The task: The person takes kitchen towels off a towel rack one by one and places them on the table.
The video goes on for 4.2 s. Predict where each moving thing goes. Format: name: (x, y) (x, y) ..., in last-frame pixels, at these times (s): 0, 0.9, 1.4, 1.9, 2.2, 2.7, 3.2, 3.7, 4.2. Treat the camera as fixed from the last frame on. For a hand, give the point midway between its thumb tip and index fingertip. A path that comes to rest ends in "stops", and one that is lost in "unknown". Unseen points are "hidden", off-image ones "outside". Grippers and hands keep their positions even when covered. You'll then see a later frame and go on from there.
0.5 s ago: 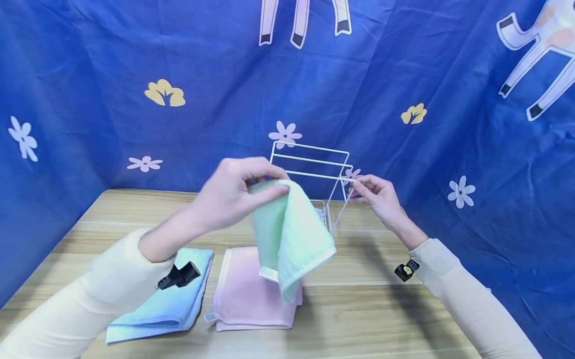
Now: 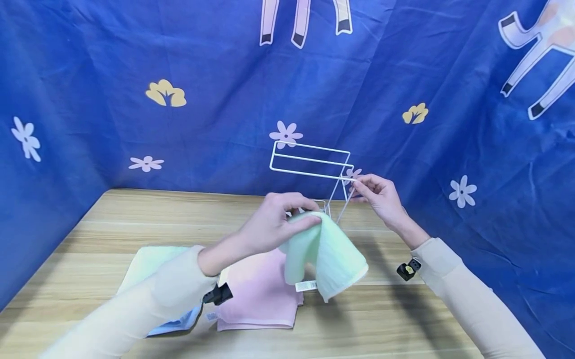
light green towel: (325, 254) (360, 306) (350, 292) (336, 285) (335, 285) (344, 290) (352, 293) stops
left hand: (305, 219) (341, 272) (328, 256) (316, 250) (312, 248) (326, 260) (330, 259) (319, 254) (299, 245)

